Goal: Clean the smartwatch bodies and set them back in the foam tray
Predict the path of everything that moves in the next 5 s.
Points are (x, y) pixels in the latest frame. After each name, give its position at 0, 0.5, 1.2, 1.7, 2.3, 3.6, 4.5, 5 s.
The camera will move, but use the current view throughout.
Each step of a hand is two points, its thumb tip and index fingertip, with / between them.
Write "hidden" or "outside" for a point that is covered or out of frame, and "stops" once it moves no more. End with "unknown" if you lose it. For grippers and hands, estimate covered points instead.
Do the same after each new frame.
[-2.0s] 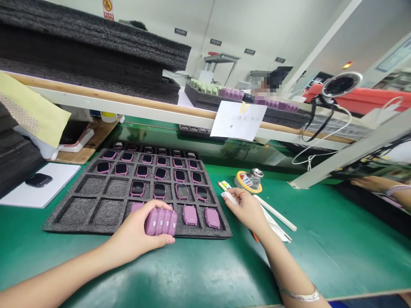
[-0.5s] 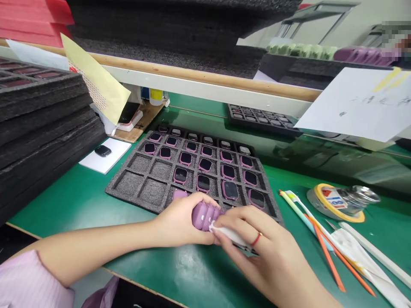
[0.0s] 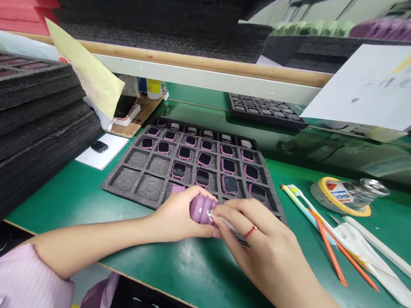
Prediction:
small folded white wipe: (225, 224) (225, 225) (201, 232) (207, 227) (208, 225) (321, 238) stops
crumpled white cloth: (365, 253) (365, 253) (365, 253) (365, 253) (365, 253) (376, 244) (195, 220) (203, 223)
right hand: (221, 219)/(213, 218) (221, 217)/(213, 216) (204, 223)/(196, 221) (205, 220)/(197, 219) (205, 220)/(198, 218) (380, 248)/(392, 262) (200, 209)/(195, 209) (209, 214)/(205, 215)

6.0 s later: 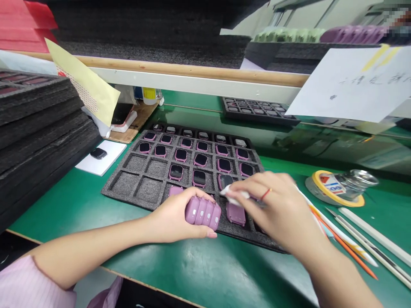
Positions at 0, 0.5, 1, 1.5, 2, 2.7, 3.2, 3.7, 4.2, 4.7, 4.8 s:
stack of purple smartwatch bodies: (203, 213) (204, 218) (206, 231) (204, 235) (199, 232) (202, 246) (202, 241) (201, 236) (200, 236) (207, 252) (212, 254)
crumpled white cloth: (234, 194) (299, 222) stops
left hand: (216, 239)/(209, 203) (226, 250)/(213, 205) (229, 274)/(214, 204) (224, 279)/(215, 211) (229, 269)/(220, 226) (219, 271)/(223, 232) (221, 270)/(219, 225) (221, 259)/(223, 222) (215, 256)/(217, 217) (220, 266)/(216, 207) (219, 262)/(218, 211)
right hand: (230, 196)/(230, 197) (290, 177)/(282, 182) (192, 242)/(211, 185) (191, 262)/(206, 196) (188, 242)/(206, 194) (227, 204)/(199, 191) (221, 202)/(188, 196) (209, 243)/(195, 189) (191, 253)/(203, 205) (190, 271)/(195, 232) (208, 280)/(213, 230)

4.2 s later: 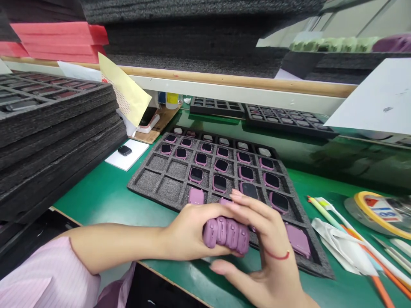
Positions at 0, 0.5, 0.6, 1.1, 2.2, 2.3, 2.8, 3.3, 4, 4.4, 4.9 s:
stack of purple smartwatch bodies: (225, 235) (235, 251) (241, 253) (233, 233) (223, 228) (222, 222) (208, 206) (211, 213) (211, 211) (216, 215) (216, 215)
small folded white wipe: (363, 261) (363, 261) (363, 261) (363, 261) (363, 261) (363, 261) (354, 251) (348, 244) outside outside (262, 230)
clear screen film: hidden hidden hidden hidden (244, 245) (243, 245) (231, 218) (233, 224) (232, 224) (236, 226) hidden
left hand: (240, 258)/(244, 220) (245, 268)/(243, 210) (245, 264)/(245, 213) (238, 252)/(248, 207) (248, 271)/(239, 223) (247, 254)/(236, 219) (225, 224)/(222, 194) (224, 226)/(227, 205) (222, 226)/(227, 206) (227, 234)/(231, 207) (231, 235)/(231, 207)
right hand: (216, 250)/(232, 205) (218, 265)/(225, 228) (239, 274)/(247, 227) (243, 243)/(245, 220) (254, 241)/(253, 253) (251, 239)/(250, 248) (334, 207)/(317, 201) (351, 240)/(347, 231) outside outside (249, 221)/(248, 219)

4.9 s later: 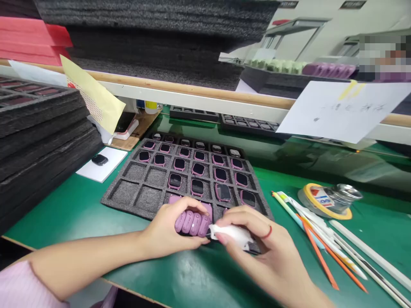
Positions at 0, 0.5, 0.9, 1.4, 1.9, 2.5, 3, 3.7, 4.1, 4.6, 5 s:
stack of purple smartwatch bodies: (193, 223) (193, 224) (193, 224) (194, 224) (195, 227) (194, 228) (190, 227) (195, 228) (194, 224) (195, 232) (195, 242)
small folded white wipe: (231, 234) (224, 231) (224, 231) (225, 230) (222, 241) (283, 201) (289, 227) stops
crumpled white cloth: (317, 226) (317, 226) (317, 226) (317, 226) (317, 226) (317, 226) (317, 226) (295, 197) (216, 224) (273, 214) (286, 215)
left hand: (206, 241)/(205, 213) (208, 239)/(207, 213) (209, 241)/(209, 213) (209, 241)/(209, 215) (208, 241)/(210, 215) (210, 246)/(208, 217) (205, 242)/(206, 217) (210, 245)/(207, 218) (212, 245)/(209, 211) (217, 256)/(209, 218) (221, 276)/(212, 228)
right hand: (220, 227)/(219, 226) (214, 225)/(210, 224) (214, 226)/(210, 225) (216, 226)/(210, 227) (215, 227)/(209, 226) (267, 193)/(270, 195) (319, 197)/(316, 200) (294, 190)/(299, 201) (214, 223)/(210, 224) (263, 200)/(263, 201) (263, 200)/(258, 188)

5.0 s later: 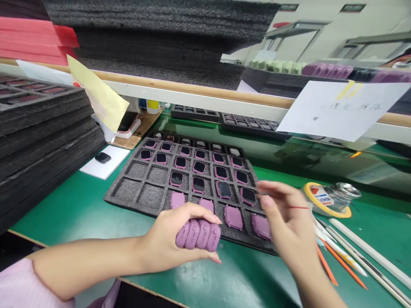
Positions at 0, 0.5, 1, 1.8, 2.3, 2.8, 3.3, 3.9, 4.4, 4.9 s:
stack of purple smartwatch bodies: (198, 235) (211, 241) (209, 238) (189, 222) (194, 228) (195, 227) (194, 227) (183, 224) (199, 250) (190, 260)
crumpled white cloth: (287, 211) (302, 213) stops
purple smartwatch body: hidden hidden hidden (203, 225) (204, 231) (204, 231) (206, 231) (203, 227) (221, 198) (151, 197)
purple smartwatch body: hidden hidden hidden hidden hidden hidden hidden hidden (207, 256) (197, 268)
clear screen film: hidden hidden hidden (204, 226) (229, 188) (219, 217) (208, 229) hidden hidden hidden
left hand: (223, 267)/(215, 222) (217, 261)/(224, 209) (231, 281)/(231, 231) (201, 220)/(211, 214) (193, 217)/(215, 223) (192, 212)/(220, 233) (197, 219)/(210, 221) (194, 204)/(210, 225) (219, 288)/(222, 260) (200, 278)/(220, 282)
right hand: (264, 196)/(259, 185) (186, 250)/(214, 186) (193, 248)/(220, 192) (199, 234)/(205, 234) (241, 198)/(249, 194) (247, 237)/(232, 227) (216, 256)/(205, 245) (202, 239)/(207, 206) (213, 206)/(215, 188) (169, 191)/(165, 179)

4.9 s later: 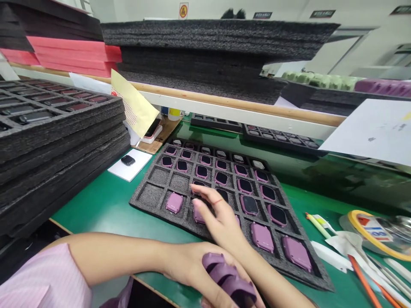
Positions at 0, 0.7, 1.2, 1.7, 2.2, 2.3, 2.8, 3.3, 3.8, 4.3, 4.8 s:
stack of purple smartwatch bodies: (229, 279) (217, 236) (220, 241) (220, 242) (209, 236) (209, 235) (217, 246) (216, 253) (215, 239) (220, 246) (220, 245)
purple smartwatch body: (241, 291) (225, 237) (225, 244) (228, 244) (233, 248) (230, 247) (218, 187) (179, 181) stops
clear screen film: hidden (226, 238) (260, 208) (232, 242) hidden hidden hidden hidden hidden hidden hidden
clear screen film: hidden hidden hidden hidden hidden hidden hidden hidden (221, 242) (262, 219) (247, 231)
left hand: (250, 304)/outside (224, 210)/(230, 236) (225, 212)/(240, 238) (229, 214)/(239, 238) (232, 219)/(229, 240) (232, 217)/(226, 236) (247, 253)/(237, 257) (239, 237)/(242, 265) (222, 208)/(232, 242) (225, 210)/(247, 249) (227, 215)/(240, 247)
right hand: (196, 200)/(192, 187) (234, 241)/(232, 245) (274, 228)/(281, 221) (259, 294)/(233, 264) (227, 259)/(234, 228) (228, 260)/(235, 227) (212, 196)/(215, 183) (201, 187)/(198, 177) (221, 250)/(227, 252) (279, 217)/(277, 220) (261, 257)/(259, 247)

